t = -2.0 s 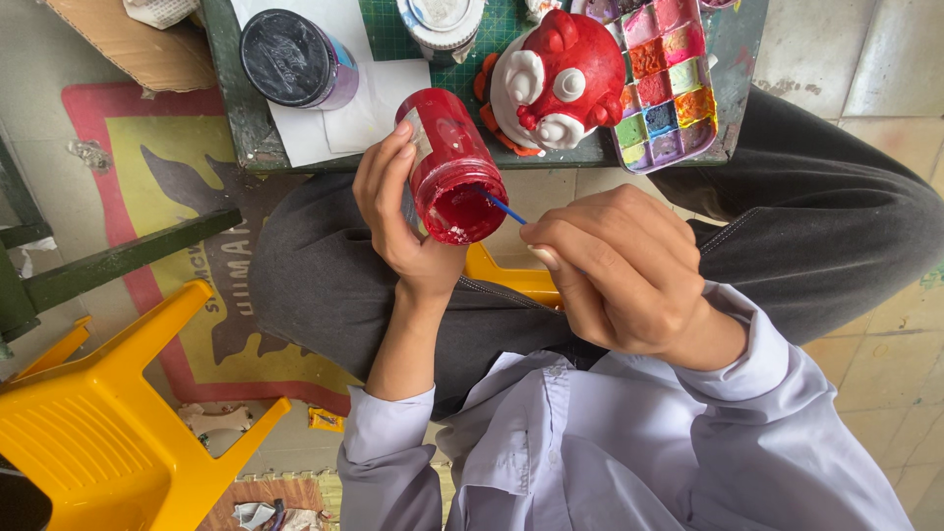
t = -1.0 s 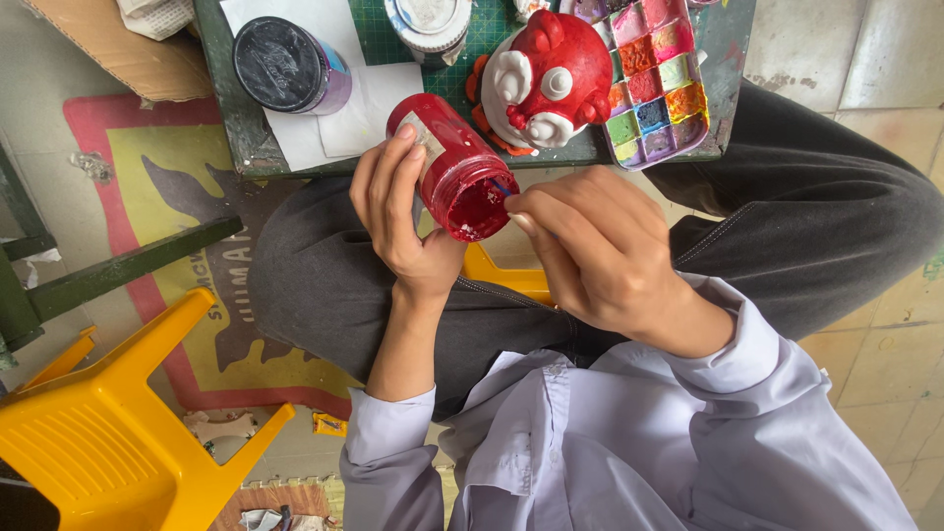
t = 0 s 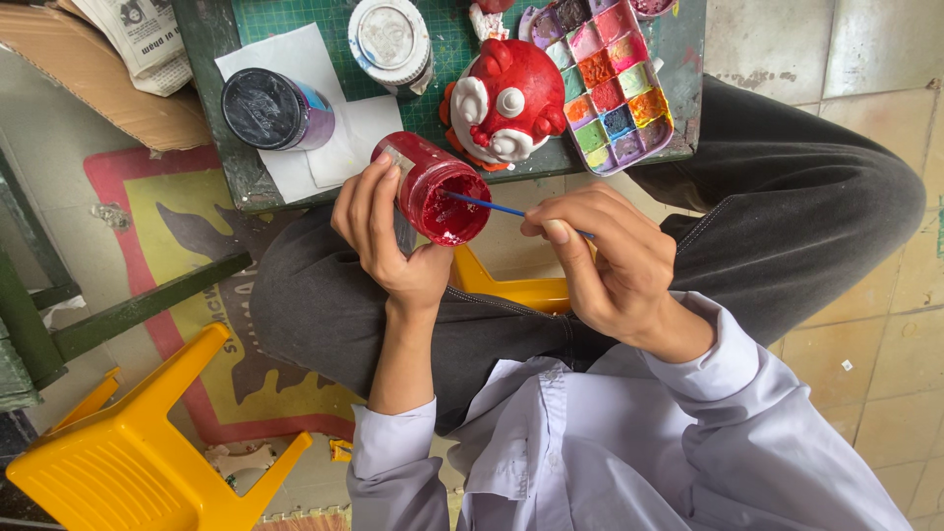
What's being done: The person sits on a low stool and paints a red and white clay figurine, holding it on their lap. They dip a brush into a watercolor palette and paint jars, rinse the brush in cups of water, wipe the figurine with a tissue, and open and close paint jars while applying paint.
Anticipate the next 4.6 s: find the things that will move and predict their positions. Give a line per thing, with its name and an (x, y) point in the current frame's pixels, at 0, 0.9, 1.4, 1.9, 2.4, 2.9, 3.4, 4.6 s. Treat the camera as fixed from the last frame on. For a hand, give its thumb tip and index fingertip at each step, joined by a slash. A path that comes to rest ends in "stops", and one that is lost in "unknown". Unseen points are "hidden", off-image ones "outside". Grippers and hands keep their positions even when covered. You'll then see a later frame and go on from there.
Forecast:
red paint jar: (432, 187) (396, 192) (380, 166) (372, 178) (395, 166) stops
thin blue paintbrush: (501, 209) (748, 146) (687, 133) (668, 147) (672, 177) (690, 150) (693, 138) (716, 137)
left hand: (456, 195)/(393, 171) (447, 196)/(368, 175) (429, 174)/(363, 151) (418, 189)/(366, 168) (426, 241)/(369, 227) (640, 252)/(637, 248) (601, 198)/(609, 191) (604, 190)/(606, 184)
right hand: (555, 217)/(544, 212) (836, 159)/(798, 156) (746, 148)/(723, 138) (715, 161)/(695, 149) (694, 185)/(690, 176) (718, 163)/(724, 154) (722, 147)/(725, 137) (742, 148)/(751, 132)

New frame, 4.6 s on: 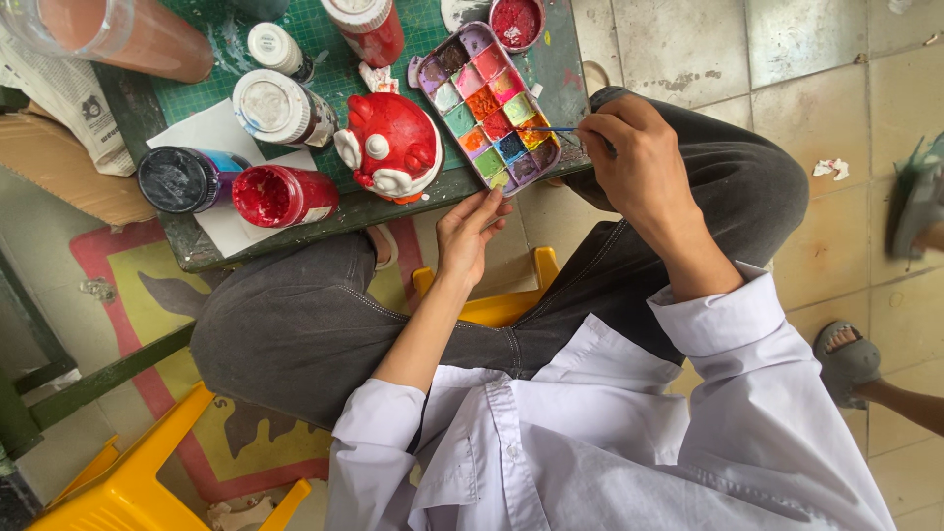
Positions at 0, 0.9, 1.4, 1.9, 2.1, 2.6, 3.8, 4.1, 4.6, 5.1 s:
thin blue paintbrush: (558, 130) (556, 133) (552, 136) (558, 134) (551, 127) (536, 122) (528, 109) (534, 120) (534, 128) (532, 131)
right hand: (584, 136)/(585, 120) (568, 126)/(562, 125) (569, 133)/(563, 129) (564, 126)/(564, 126) (554, 121)/(560, 124) (525, 122)/(532, 119) (525, 109)/(528, 102) (540, 122)/(539, 118) (546, 131)/(536, 121) (557, 152)/(539, 132)

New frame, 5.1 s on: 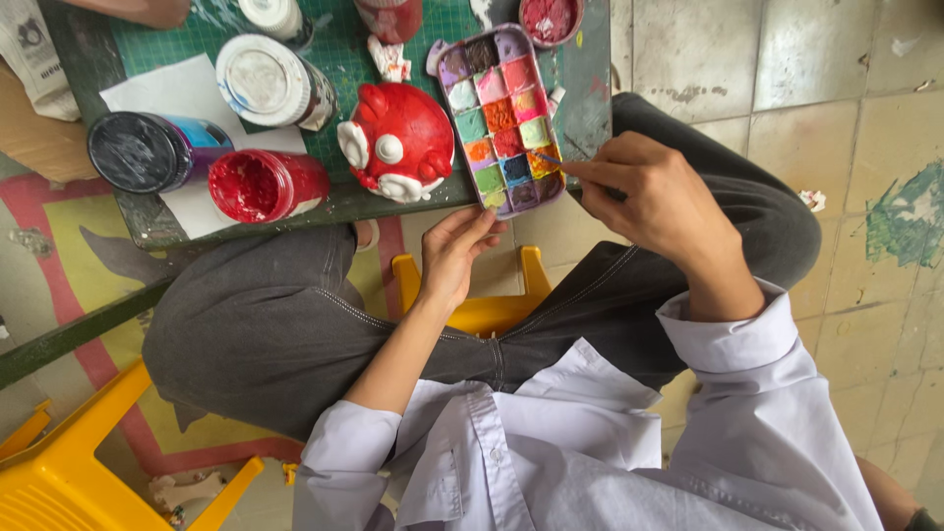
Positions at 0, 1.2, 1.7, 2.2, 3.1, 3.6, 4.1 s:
thin blue paintbrush: (563, 165) (563, 182) (559, 178) (550, 177) (557, 185) (561, 194) (566, 195)
right hand: (586, 190)/(571, 167) (586, 199)/(577, 182) (578, 194)/(578, 176) (571, 193)/(577, 186) (571, 198)/(576, 194) (581, 211)/(581, 202) (584, 211)/(584, 202)

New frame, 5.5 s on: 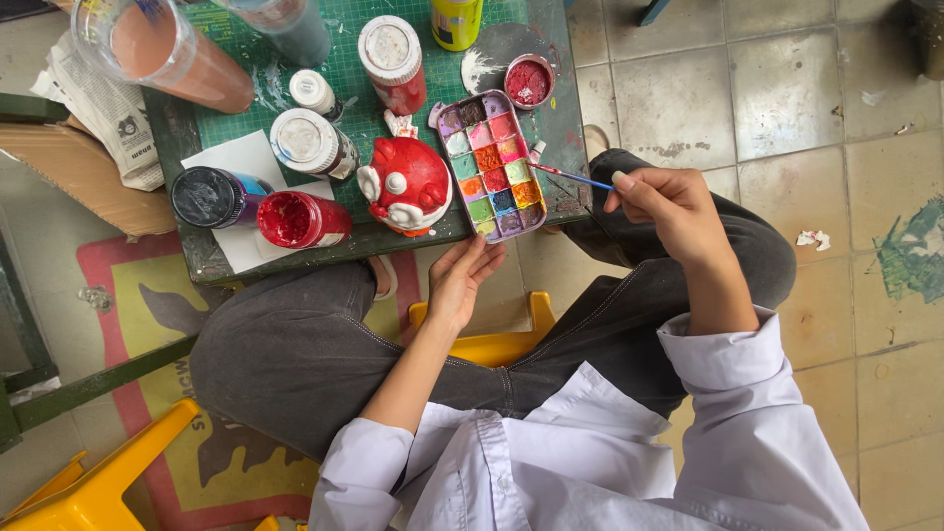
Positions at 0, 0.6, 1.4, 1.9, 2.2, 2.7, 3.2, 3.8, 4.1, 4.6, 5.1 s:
thin blue paintbrush: (581, 178) (553, 139) (271, 55) outside (80, 17) (63, 1) outside (56, 53) hidden hidden hidden
left hand: (478, 241)/(487, 237) (521, 287)/(530, 284) (499, 322)/(501, 300) (505, 320)/(506, 292) (501, 321)/(503, 292) (495, 319)/(496, 292) (489, 323)/(492, 294) (480, 331)/(483, 302) (480, 333)/(482, 305) (480, 333)/(488, 301) (489, 309)/(496, 277)
right hand: (623, 182)/(613, 207) (588, 154)/(569, 142) (74, 20)/(67, 2) outside outside outside outside (25, 3)/(44, 8) (28, 2)/(55, 4) (9, 10)/(38, 14) outside

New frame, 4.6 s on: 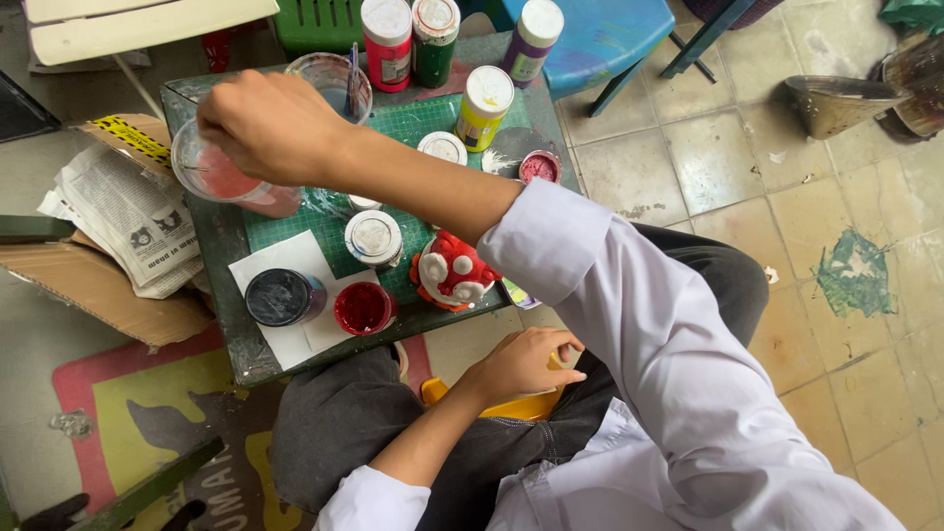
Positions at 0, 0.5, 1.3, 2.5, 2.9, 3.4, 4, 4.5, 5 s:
thin blue paintbrush: hidden hidden (210, 133) (233, 155) (237, 178) (254, 135) (239, 128) (280, 126) (322, 85)
left hand: (578, 381)/(573, 353) (581, 359)/(578, 330) (573, 360)/(573, 330) (572, 364)/(569, 335) (572, 370)/(570, 342) (580, 370)/(577, 341) (574, 361)/(571, 335) (613, 364)/(600, 339) (492, 185)/(480, 189)
right hand: (206, 151)/(218, 152) (207, 136)/(214, 133) (215, 148)/(212, 142) (224, 125)/(231, 121) (226, 141)/(228, 134) (282, 132)/(282, 136) (268, 140)/(272, 134) (312, 121)/(337, 107) (360, 80)/(384, 78)

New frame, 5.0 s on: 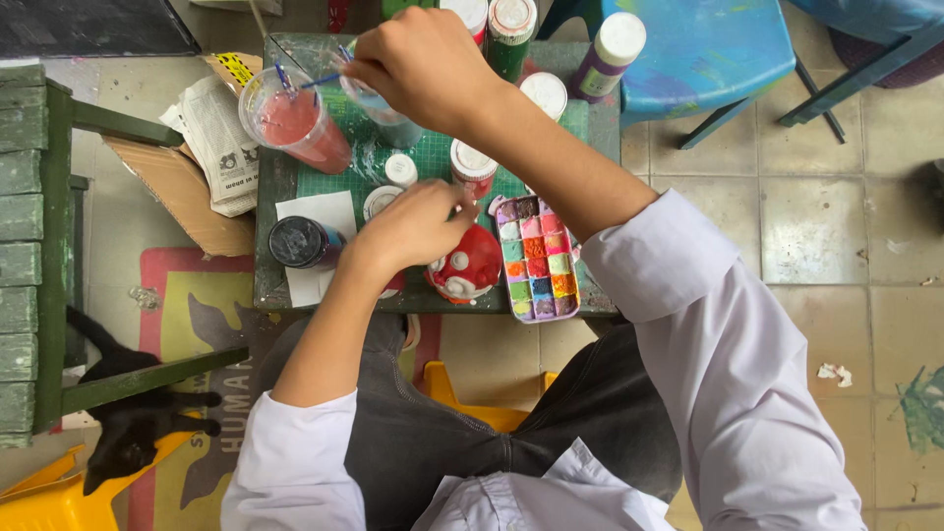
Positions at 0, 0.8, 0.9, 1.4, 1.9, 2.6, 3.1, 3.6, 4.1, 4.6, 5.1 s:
thin blue paintbrush: (320, 81) (340, 60) (337, 58) (335, 95) (296, 71) (479, 195) (485, 248) (496, 235) (490, 253) (491, 267) (497, 272)
crumpled paint-stained tissue: hidden hidden hidden (451, 178) (435, 191) (425, 205) (449, 224) (449, 232) (450, 257) (448, 274) (443, 279)
left hand: (474, 208)/(469, 207) (481, 205)/(474, 192) (477, 198)/(474, 193) (448, 184)/(441, 181) (425, 210)/(416, 185) (420, 238)/(399, 193) (445, 257)/(435, 212) (449, 268)/(437, 219) (450, 286)/(447, 237) (445, 308)/(444, 261) (441, 307)/(438, 265)
right hand: (357, 83)/(385, 84) (368, 47)/(388, 50) (372, 44)/(385, 44) (365, 73)/(383, 68) (353, 88)/(363, 82) (525, 227)/(518, 226) (517, 268)/(513, 265) (532, 262)/(526, 257) (533, 266)/(530, 263) (522, 277)/(522, 271) (534, 279)/(534, 273)

